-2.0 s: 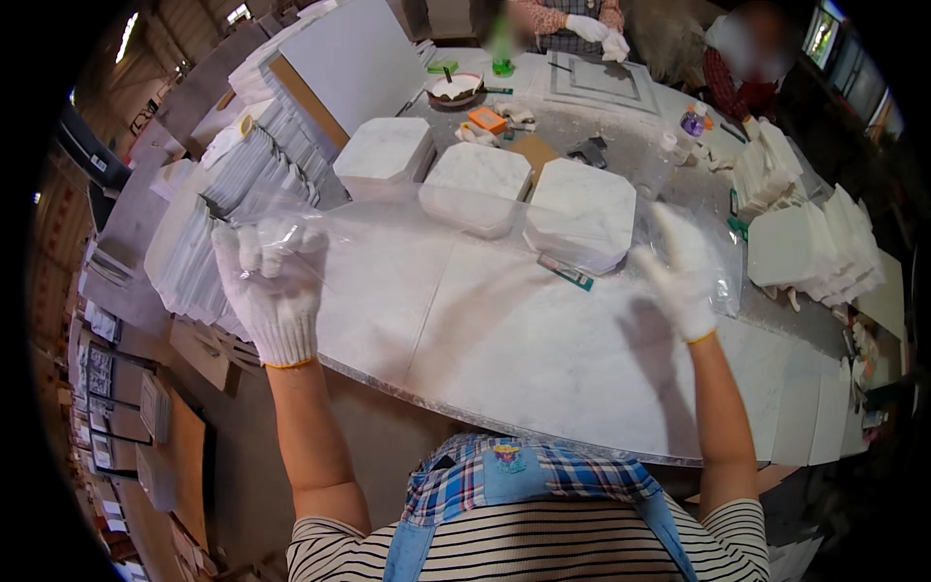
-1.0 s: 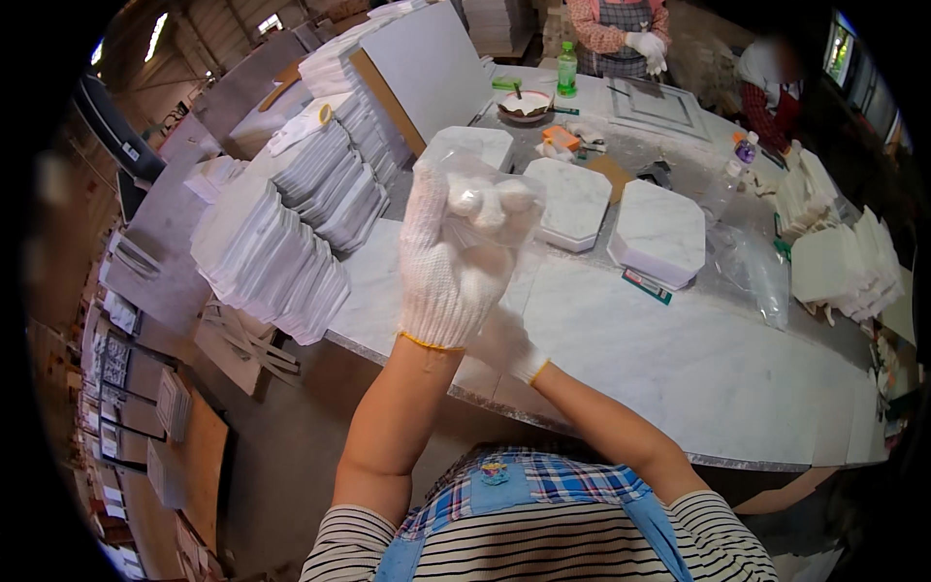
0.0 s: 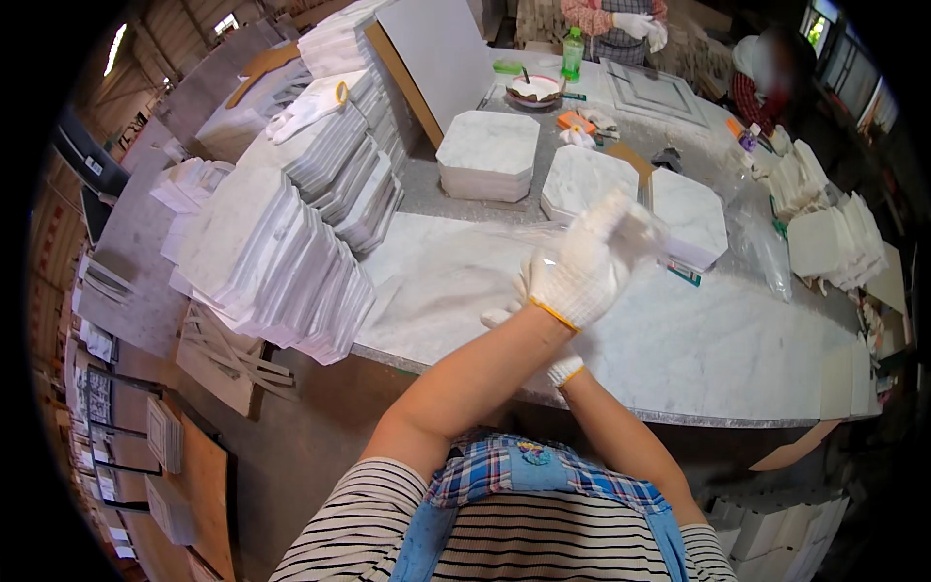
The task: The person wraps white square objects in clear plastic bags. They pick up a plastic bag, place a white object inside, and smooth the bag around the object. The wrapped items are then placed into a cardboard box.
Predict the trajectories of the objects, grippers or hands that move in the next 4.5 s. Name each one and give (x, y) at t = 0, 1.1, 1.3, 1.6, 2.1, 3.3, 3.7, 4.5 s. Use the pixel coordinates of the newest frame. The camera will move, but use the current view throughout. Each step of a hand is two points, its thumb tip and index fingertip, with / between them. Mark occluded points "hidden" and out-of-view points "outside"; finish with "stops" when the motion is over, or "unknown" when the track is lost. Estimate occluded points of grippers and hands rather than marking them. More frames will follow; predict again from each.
clear plastic bag: (509, 276) (604, 281) (623, 280) (600, 327) (573, 358) (593, 365) (595, 357) (602, 317)
left hand: (618, 185)/(635, 206) (699, 265)/(711, 287) (653, 167)/(671, 175) (597, 106)/(615, 120) (608, 222)/(612, 228) (635, 328)/(630, 300) (635, 335)/(633, 300) (635, 336)/(634, 299)
right hand: (490, 319)/(528, 261) (606, 293)/(602, 271) (603, 332)/(599, 310) (642, 378)/(637, 371) (618, 397)/(612, 393) (603, 429)/(604, 434) (602, 430)/(608, 434) (683, 286)/(690, 270)

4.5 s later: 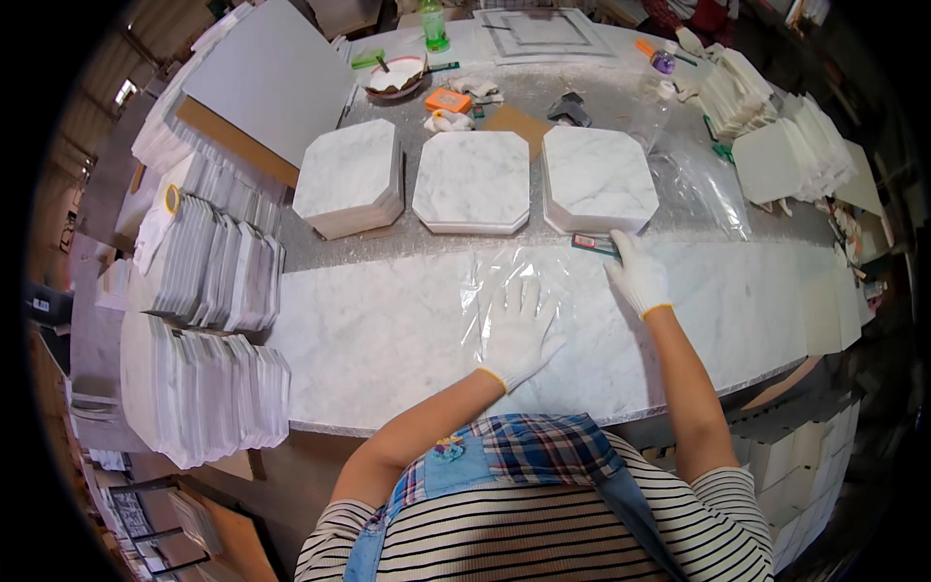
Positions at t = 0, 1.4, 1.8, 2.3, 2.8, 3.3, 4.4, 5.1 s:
clear plastic bag: (516, 327) (511, 308) stops
white octagonal marble tile: (473, 176) (473, 176) (470, 179) (471, 178) (472, 177) (473, 174) (518, 156) (549, 355)
small green and red blade case: (598, 246) (553, 242) (575, 250) stops
left hand: (562, 337)/(552, 295) (424, 219)/(409, 205) (430, 223)/(415, 211) (430, 226)/(418, 207) (431, 227)/(424, 208) (431, 218)/(420, 203) (473, 212)/(458, 197) (520, 352)/(549, 330)
right hand: (612, 259)/(618, 237) (555, 241)/(558, 221) (513, 222)/(536, 188) (499, 214)/(524, 185) (502, 201)/(524, 194) (515, 195)/(530, 195) (583, 166)/(579, 165) (557, 429)/(547, 394)

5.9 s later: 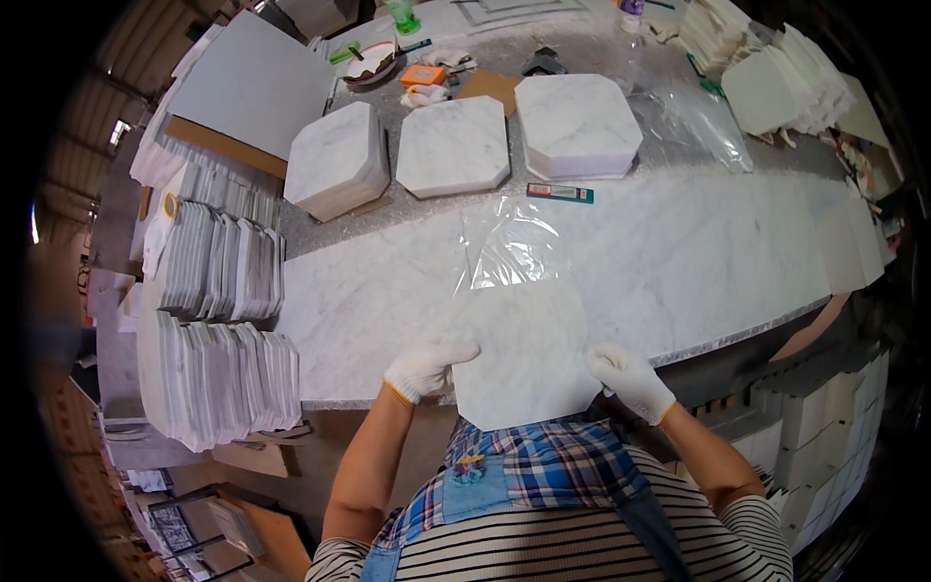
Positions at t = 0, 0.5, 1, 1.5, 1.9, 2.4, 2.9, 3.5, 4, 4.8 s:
white octagonal marble tile: (330, 151) (330, 151) (330, 151) (330, 151) (330, 151) (330, 151) (330, 151) (330, 151) (336, 153) (393, 185)
left hand: (472, 348)/(486, 328) (485, 356)/(460, 376) (486, 354)/(460, 375) (487, 343)/(451, 366) (491, 343)/(455, 359) (494, 342)/(464, 352) (489, 339)/(459, 357) (312, 196)/(287, 200) (322, 185)/(320, 193) (355, 241)/(380, 239)
right hand: (591, 362)/(584, 364) (590, 362)/(601, 368) (582, 356)/(600, 364) (578, 354)/(598, 363) (580, 351)/(600, 361) (579, 351)/(604, 352) (577, 332)/(594, 336) (408, 191)/(421, 177) (378, 132)/(403, 138) (465, 158)/(468, 172)

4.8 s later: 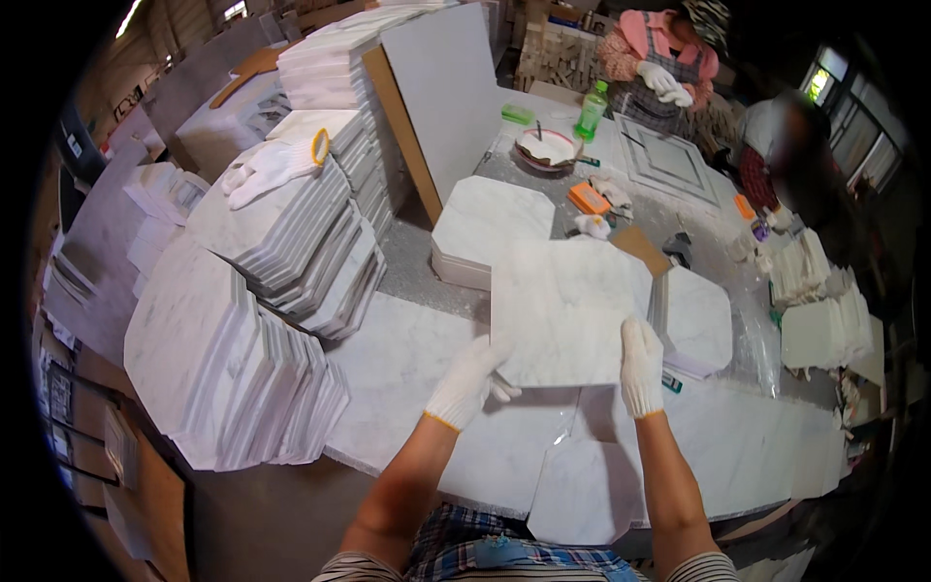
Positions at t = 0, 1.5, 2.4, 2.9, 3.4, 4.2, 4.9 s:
clear plastic bag: (589, 418) (589, 418) (587, 399) (588, 413) (594, 418) (575, 461) (585, 480)
white octagonal marble tile: (567, 313) (572, 491) (567, 485) stops
left hand: (506, 341)/(514, 345) (539, 514)/(501, 516) (574, 389)/(565, 363) (595, 385)/(613, 341) (580, 406)/(572, 395) (548, 491)/(546, 483) (562, 475)/(565, 469)
right hand: (629, 323)/(619, 332) (615, 503)/(631, 490) (620, 379)/(627, 356) (614, 363)/(614, 361) (640, 403)/(644, 399) (603, 503)/(608, 500) (620, 504)/(625, 501)

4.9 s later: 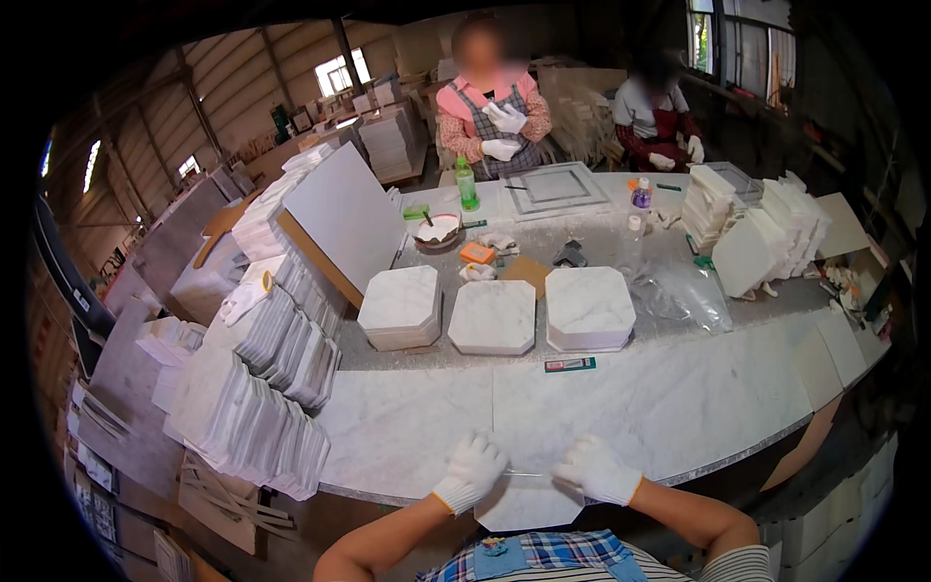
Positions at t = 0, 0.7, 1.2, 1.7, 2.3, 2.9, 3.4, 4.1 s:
clear plastic bag: (529, 469) (528, 462) (530, 461) (531, 460) (528, 463) (529, 442) (537, 433) (524, 478)
white octagonal marble tile: (529, 489) (529, 489) (529, 489) (534, 483) (531, 484) (531, 449) (537, 432) (534, 439)
left hand: (498, 465)/(498, 460) (491, 478)/(490, 470) (494, 483)/(492, 476) (496, 493)/(495, 478) (504, 534)/(491, 477) (502, 493)/(491, 439) (519, 452)/(509, 432) (546, 441)/(559, 416)
right hand: (565, 480)/(568, 476) (567, 485)/(569, 481) (565, 487)/(568, 484) (569, 495)/(570, 488) (571, 527)/(568, 491) (567, 486)/(564, 452) (568, 467)/(565, 436) (557, 510)/(544, 487)

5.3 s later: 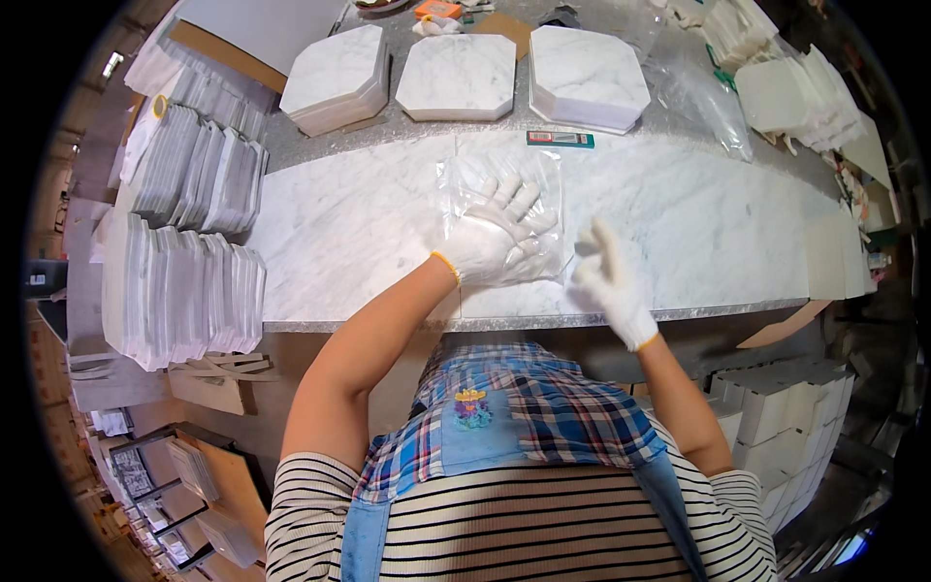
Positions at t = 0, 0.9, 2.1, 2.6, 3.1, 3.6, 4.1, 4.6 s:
left hand: (535, 255)/(548, 213) (538, 251)/(551, 227) (513, 217)/(521, 208) (458, 175)/(463, 181) (455, 170)/(448, 177) (523, 196)/(518, 169) (514, 185)/(516, 162) (449, 235)/(450, 239)
right hand: (578, 266)/(585, 237) (569, 238)/(568, 236) (551, 204)/(553, 208) (553, 200)/(556, 205) (549, 177)/(557, 189) (552, 162)/(561, 164) (504, 166)/(505, 142) (495, 172)/(501, 156)

